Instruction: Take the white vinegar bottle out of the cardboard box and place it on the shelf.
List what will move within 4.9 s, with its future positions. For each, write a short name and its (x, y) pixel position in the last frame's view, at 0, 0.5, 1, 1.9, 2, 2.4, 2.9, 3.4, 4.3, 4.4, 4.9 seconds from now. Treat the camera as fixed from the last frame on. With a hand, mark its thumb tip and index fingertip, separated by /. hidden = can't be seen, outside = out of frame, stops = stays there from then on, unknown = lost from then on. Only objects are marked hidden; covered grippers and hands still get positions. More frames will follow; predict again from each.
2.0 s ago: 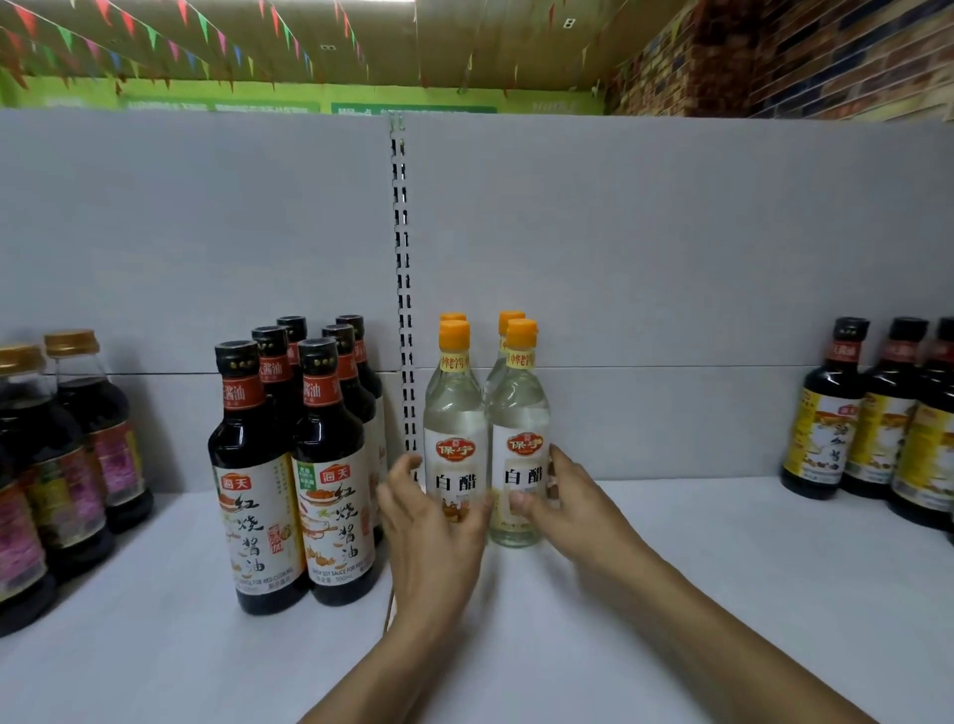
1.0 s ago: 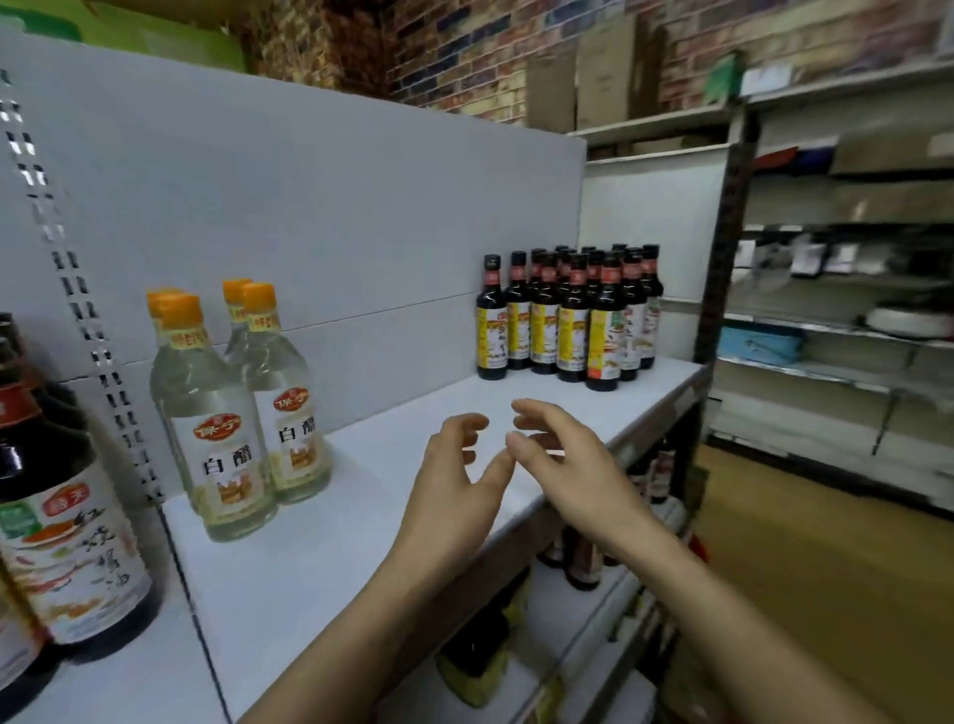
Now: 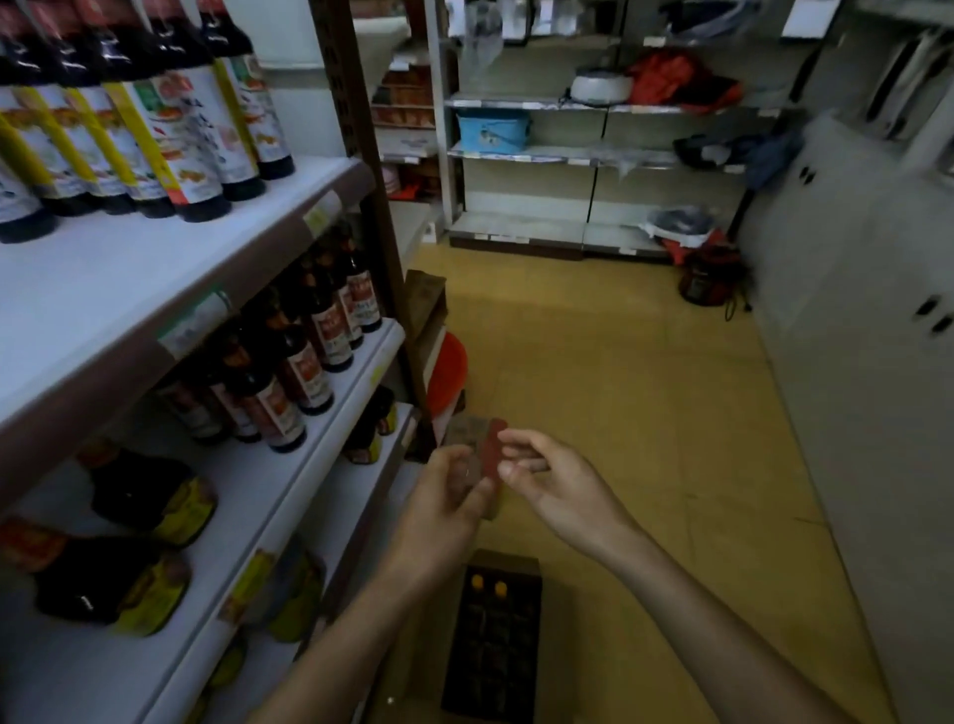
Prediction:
left hand: (487, 477)/(478, 453) (482, 547)/(478, 523) (487, 610)/(482, 590) (493, 610)/(487, 588) (492, 610)/(486, 587) (497, 613)/(490, 586) (486, 613)/(486, 589) (496, 615)/(494, 583) (503, 628)/(504, 592) (498, 627)/(504, 594) (505, 612)/(506, 588)
right hand: (500, 457)/(499, 428) (512, 523)/(512, 504) (501, 588)/(502, 574) (500, 598)/(508, 574) (500, 599)/(508, 576) (496, 595)/(499, 583) (495, 596)/(498, 586) (505, 576)/(504, 568) (499, 583)/(490, 573) (500, 587)/(491, 574) (500, 582)/(505, 558)

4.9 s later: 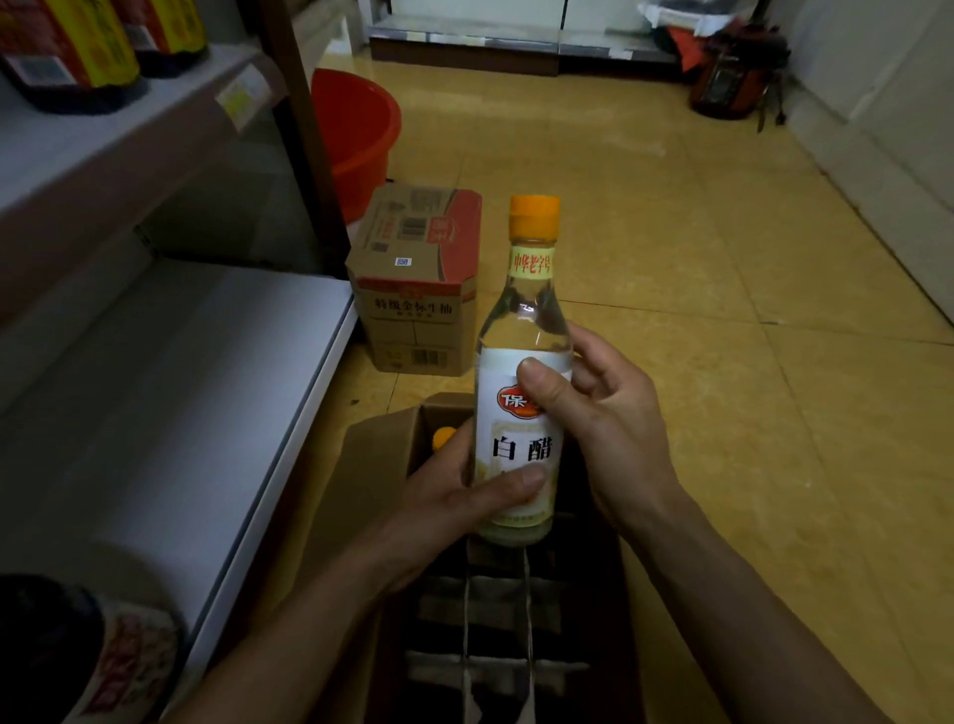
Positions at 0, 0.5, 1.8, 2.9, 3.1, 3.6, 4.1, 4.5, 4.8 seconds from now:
right hand: (529, 369)/(532, 321) (513, 408)/(504, 374) unknown

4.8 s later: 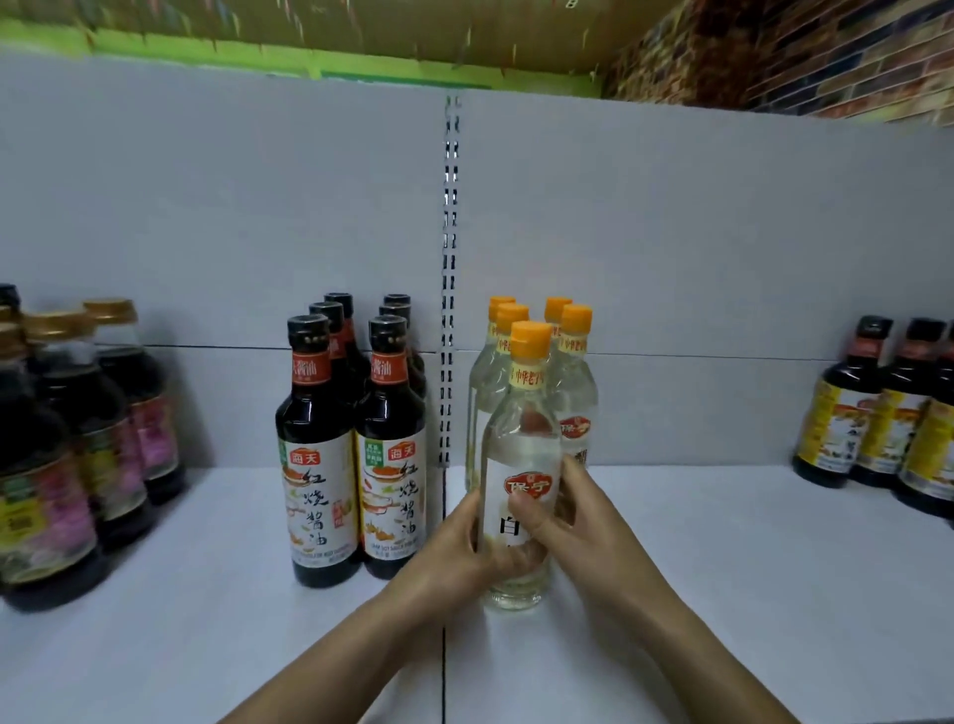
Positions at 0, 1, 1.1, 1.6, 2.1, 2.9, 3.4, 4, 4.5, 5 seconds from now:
white vinegar bottle with orange cap: (522, 470) (513, 451) (512, 449) (510, 446) (506, 447) hidden hidden hidden hidden hidden
left hand: (538, 553)/(532, 491) (528, 524)/(510, 468) (527, 524)/(512, 467) (535, 531)/(497, 461) (560, 526)/(517, 454) outside unknown
right hand: (512, 496)/(514, 453) (494, 480)/(528, 425) (493, 479)/(525, 428) (496, 480)/(525, 436) (577, 508)/(603, 467) outside unknown

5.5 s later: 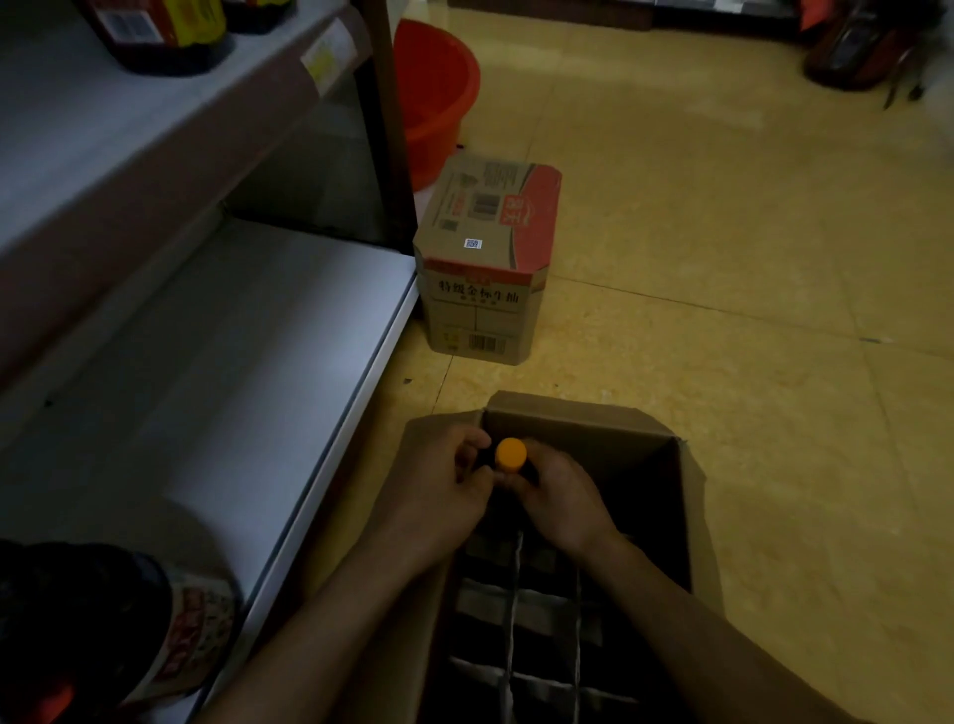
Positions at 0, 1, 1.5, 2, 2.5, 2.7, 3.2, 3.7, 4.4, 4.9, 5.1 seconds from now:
white vinegar bottle with orange cap: (508, 478) (568, 438) (587, 392) (589, 395) (589, 386) (586, 381) (562, 387) hidden hidden hidden hidden
left hand: (489, 464)/(496, 427) (573, 516)/(557, 432) (589, 488)/(573, 421) (586, 534)/(591, 432) (588, 503)/(559, 424) (585, 496)/(555, 431) (592, 538)/(551, 447) unknown
right hand: (491, 469)/(494, 458) (584, 366)/(577, 371) (535, 437)/(607, 345) (592, 424)/(576, 358) (574, 435)/(578, 374) (578, 419)/(583, 377) (559, 437)/(558, 399) unknown

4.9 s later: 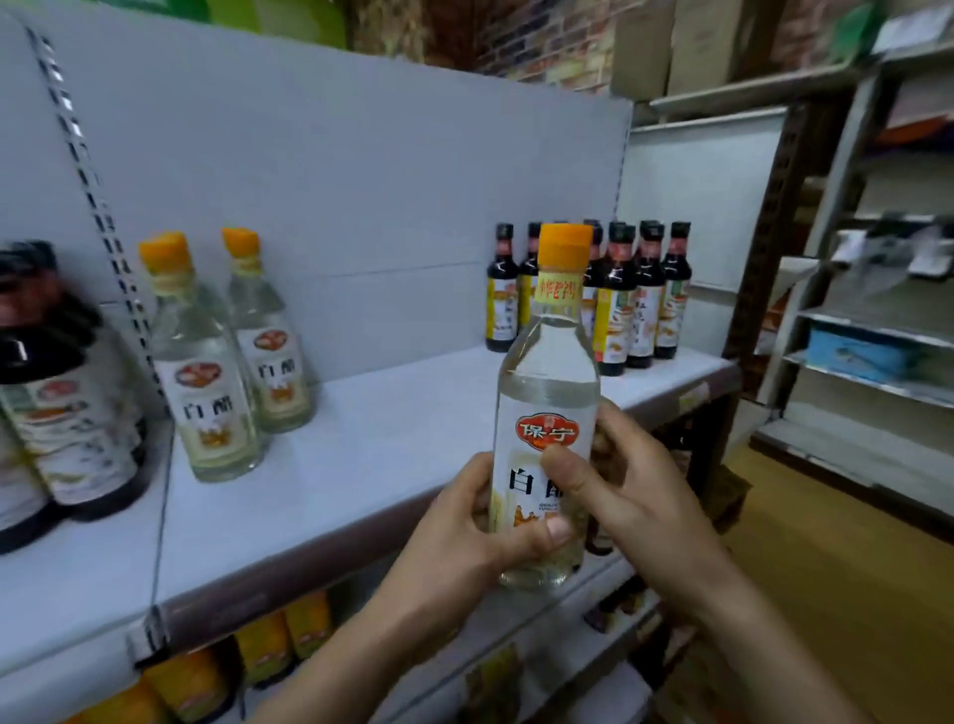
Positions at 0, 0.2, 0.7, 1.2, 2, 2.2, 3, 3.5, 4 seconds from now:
white vinegar bottle with orange cap: (201, 373) (201, 373) (201, 373) (201, 373) (201, 373) (195, 372) (194, 368) (195, 370) (181, 365)
white vinegar bottle with orange cap: (546, 418) (452, 367) (333, 362) (320, 368) (284, 357) (274, 355) (268, 355) stops
left hand: (562, 530)/(540, 468) (469, 471)/(452, 417) (355, 441)/(344, 400) (343, 428)/(331, 392) (239, 395)/(179, 379) (230, 396)/(161, 362) (231, 389)/(182, 365) (223, 404)/(167, 359) (208, 408)/(152, 343)
right hand: (549, 452)/(539, 402) (447, 396)/(444, 352) (314, 373)/(322, 342) (310, 380)/(311, 350) (272, 377)/(279, 326) (261, 377)/(265, 330) (254, 369)/(267, 345) (260, 380)/(265, 350) (262, 389)/(265, 351)

